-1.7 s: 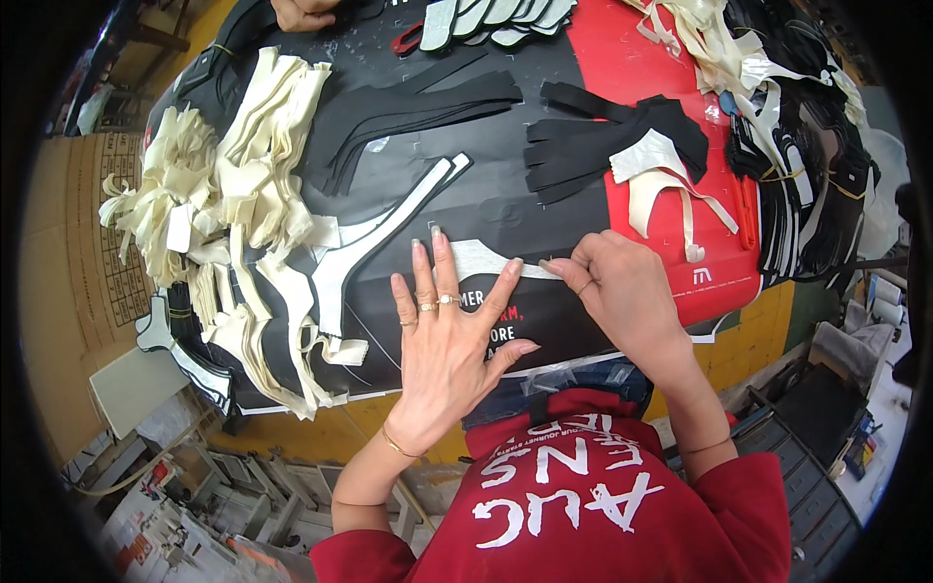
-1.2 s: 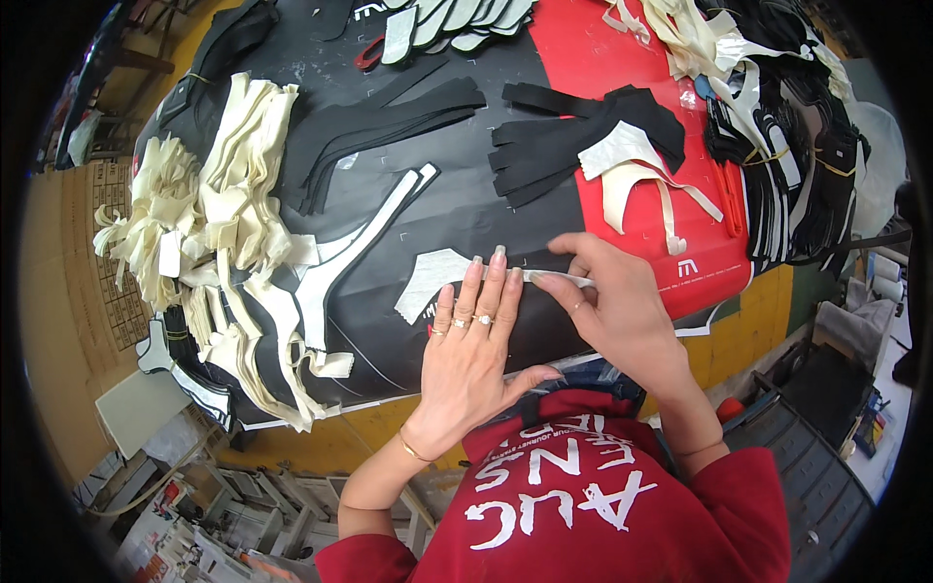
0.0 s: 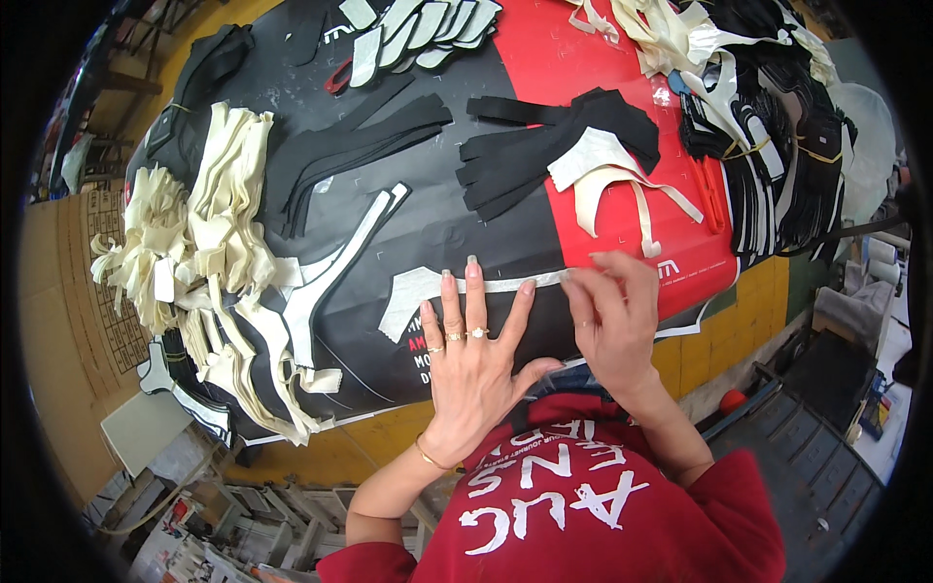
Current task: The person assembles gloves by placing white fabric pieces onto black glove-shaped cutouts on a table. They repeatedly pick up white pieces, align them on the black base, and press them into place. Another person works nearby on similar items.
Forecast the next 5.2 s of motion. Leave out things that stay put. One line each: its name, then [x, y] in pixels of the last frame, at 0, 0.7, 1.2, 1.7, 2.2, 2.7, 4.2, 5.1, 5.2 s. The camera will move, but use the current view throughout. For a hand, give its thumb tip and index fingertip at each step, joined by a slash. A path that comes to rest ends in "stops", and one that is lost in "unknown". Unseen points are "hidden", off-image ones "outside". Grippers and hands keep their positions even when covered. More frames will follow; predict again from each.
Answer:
white strip bonded to black cutout: [464, 286] [456, 294] [456, 294] [479, 334] [296, 274] stops
black fabric cutout: hidden hidden hidden hidden hidden [356, 137] [532, 302] [574, 325] [574, 325]
white Y-shaped fabric piece: [605, 154] [605, 154] [605, 154] [605, 154] [605, 154] [605, 154] [679, 133] [784, 152] [782, 143]
white Y-shaped fabric piece: [593, 188] [593, 188] [593, 188] [593, 188] [593, 188] [593, 188] [593, 188] [632, 231] [620, 248]
left hand: [557, 362]/[531, 282] [551, 354]/[532, 282] [544, 359]/[519, 289] [480, 334]/[465, 332] [348, 300]/[317, 280] [432, 280]/[380, 232] [552, 321]/[559, 285] [661, 259]/[654, 205] [646, 271]/[643, 226]
right hand: [567, 287]/[581, 265] [610, 297]/[615, 277] [565, 308]/[567, 281] [582, 297]/[585, 286] [427, 199]/[423, 163] [330, 167]/[327, 130] [676, 135]/[671, 133] [796, 172]/[777, 141] [793, 162]/[775, 139]

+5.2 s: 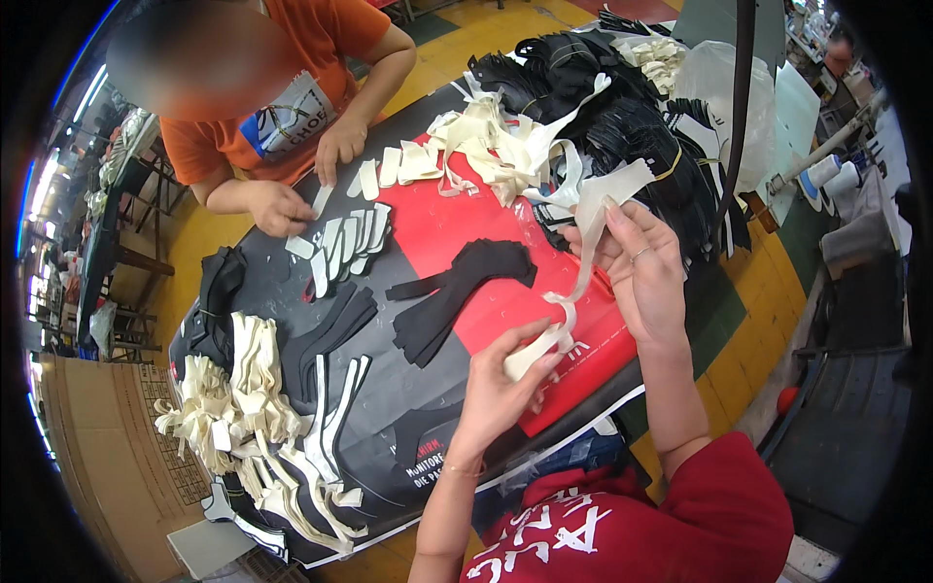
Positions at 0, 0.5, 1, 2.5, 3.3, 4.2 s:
white Y-shaped fabric piece: [598, 204] [649, 253] [509, 365] [443, 435] [470, 437] [320, 453]
white Y-shaped fabric piece: [536, 348] [560, 313] [545, 299] stops
left hand: [553, 359]/[545, 325] [545, 320]/[525, 280] [496, 383]/[488, 356] [387, 496]/[390, 495] [437, 433]/[422, 410] [311, 460]/[309, 445]
right hand: [615, 211]/[590, 205] [633, 264]/[639, 263] [510, 390]/[519, 382] [596, 261]/[597, 257] [598, 219]/[611, 179] [444, 406]/[438, 382]

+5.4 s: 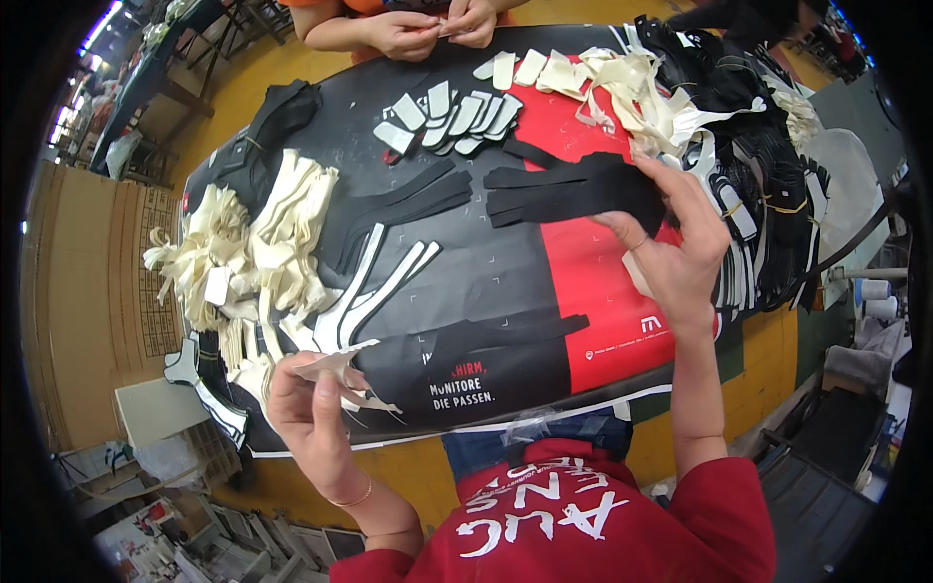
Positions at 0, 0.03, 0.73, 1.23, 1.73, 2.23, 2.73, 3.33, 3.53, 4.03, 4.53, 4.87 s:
white Y-shaped fabric piece: [338, 366] [336, 367] [516, 256] [518, 263] [518, 263] [518, 264] [519, 261] [519, 260] [520, 259] [525, 254] [503, 272] [506, 271]
black fabric cutout: [580, 206] [579, 212] [513, 264] stops
left hand: [324, 373]/[317, 357] [322, 376]/[316, 359] [524, 255]/[517, 267] [513, 262]/[504, 278] [513, 265]/[505, 278] [514, 264]/[505, 277] [521, 261]/[510, 273] [508, 258]/[495, 269] [507, 258]/[495, 270] [507, 261]/[493, 263] [456, 305]/[447, 320] [445, 307]/[441, 325]
right hand: [602, 217]/[634, 160] [591, 229]/[621, 168] [595, 303]/[600, 282] [559, 313]/[560, 285] [556, 313]/[558, 281] [554, 313]/[560, 277] [534, 316]/[540, 265] [517, 330]/[526, 268] [518, 330]/[525, 268] [517, 315]/[511, 252] [500, 333]/[496, 265] [498, 338]/[489, 276]

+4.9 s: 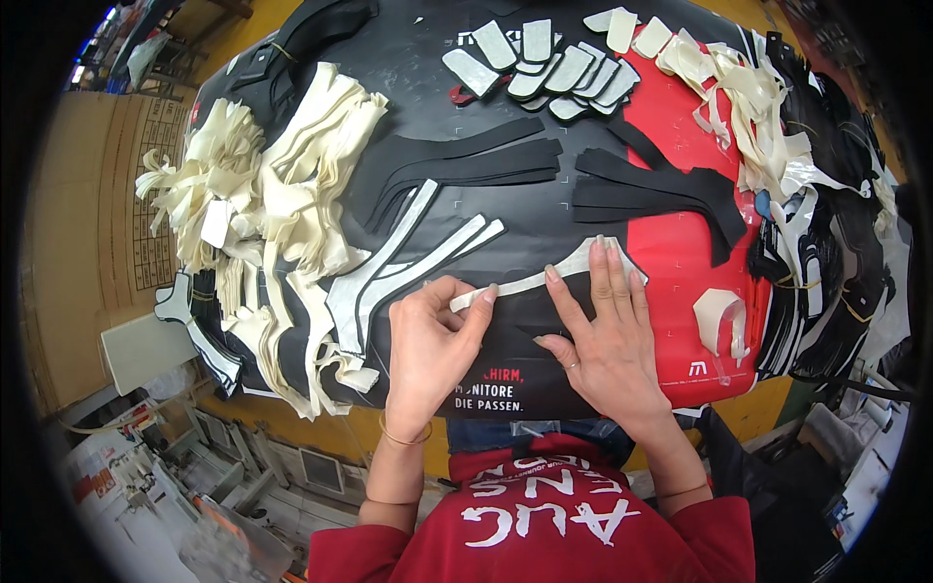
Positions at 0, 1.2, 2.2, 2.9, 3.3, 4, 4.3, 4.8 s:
white Y-shaped fabric piece: [569, 265] [571, 264] [571, 268] [575, 267] [580, 266] [642, 233] [648, 238] [648, 238]
black fabric cutout: [569, 264] [569, 264] [569, 264] [569, 264] [578, 265] [640, 234] [647, 241] [647, 241]
left hand: [490, 291]/[479, 309] [480, 288]/[470, 302] [470, 289]/[461, 300] [468, 327]/[462, 285] [504, 347]/[474, 277] [559, 353]/[547, 281] [542, 371]/[523, 299] [557, 394]/[551, 331]
right hand: [541, 338]/[549, 268] [507, 349]/[515, 283] [504, 344]/[514, 289] [501, 341]/[512, 291] [564, 331]/[593, 271] [630, 286]/[653, 243] [698, 297]/[718, 268] [760, 324]/[770, 319]

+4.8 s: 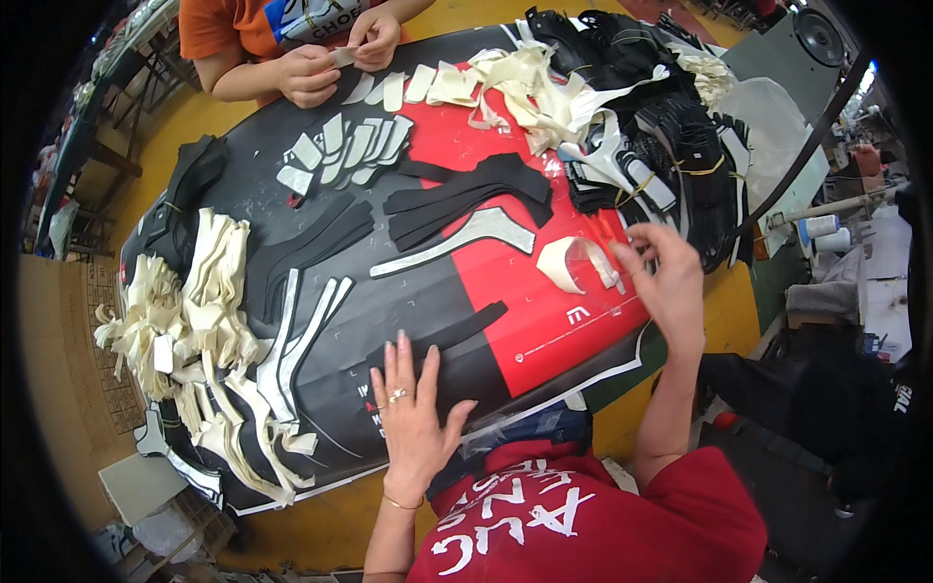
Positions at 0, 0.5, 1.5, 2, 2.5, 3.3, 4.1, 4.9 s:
white Y-shaped fabric piece: [558, 259] [562, 259] [533, 267] [554, 273] stops
left hand: [471, 399]/[434, 348] [543, 335]/[535, 301] [518, 280]/[535, 274] [545, 296]/[545, 278] [547, 296]/[546, 282] [548, 297]/[546, 283] [546, 297]/[546, 287] [551, 301]/[550, 292]
right hand: [619, 246]/[631, 237] [568, 286]/[584, 281] [544, 291]/[548, 279] [566, 286]/[563, 275] [565, 289]/[563, 280] stops

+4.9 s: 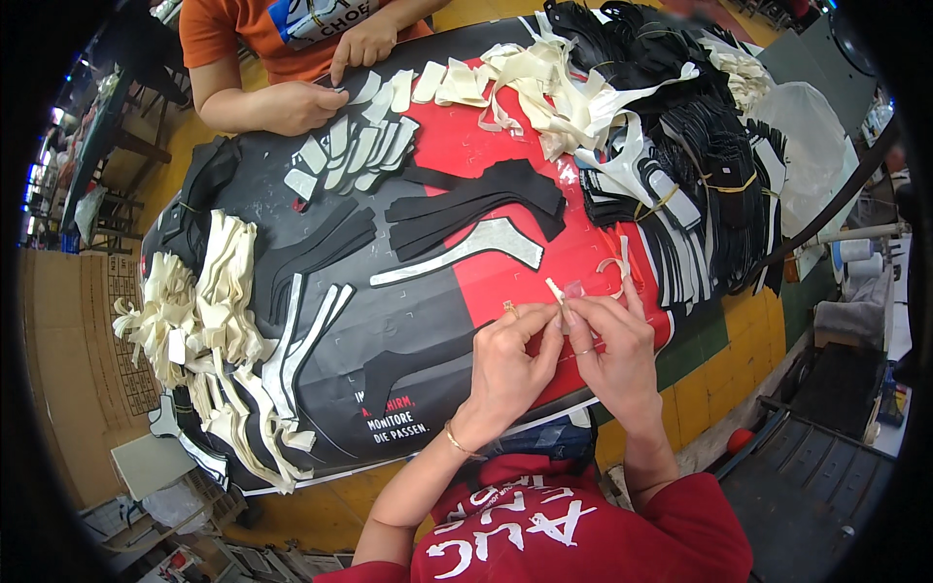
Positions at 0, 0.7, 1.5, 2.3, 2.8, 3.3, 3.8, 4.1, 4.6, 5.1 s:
white Y-shaped fabric piece: [557, 297] [561, 294] [547, 301] [432, 291] [554, 300] [422, 310] [459, 350] [378, 366] [293, 421] [429, 407]
white Y-shaped fabric piece: hidden hidden [584, 291] [635, 254] [579, 279] [660, 260] [588, 304] [588, 304] [588, 304] hidden
clear backing film: hidden hidden hidden hidden hidden hidden [486, 336] [604, 368] hidden hidden
left hand: [556, 320]/[556, 310] [549, 311]/[550, 300] [524, 304]/[527, 300] [390, 296]/[406, 285] [541, 328]/[539, 314] [381, 308]/[392, 304] [426, 344]/[431, 330] [332, 360]/[329, 346] [275, 416]/[268, 388] [421, 417]/[414, 355]
right hand: [572, 314]/[571, 304] [569, 318]/[564, 305] [592, 304]/[593, 297] [663, 270]/[675, 258] [563, 318]/[575, 302] [694, 263]/[695, 252] [508, 356]/[495, 335] [632, 378]/[631, 385] [632, 331]/[644, 325] [534, 178]/[550, 163]

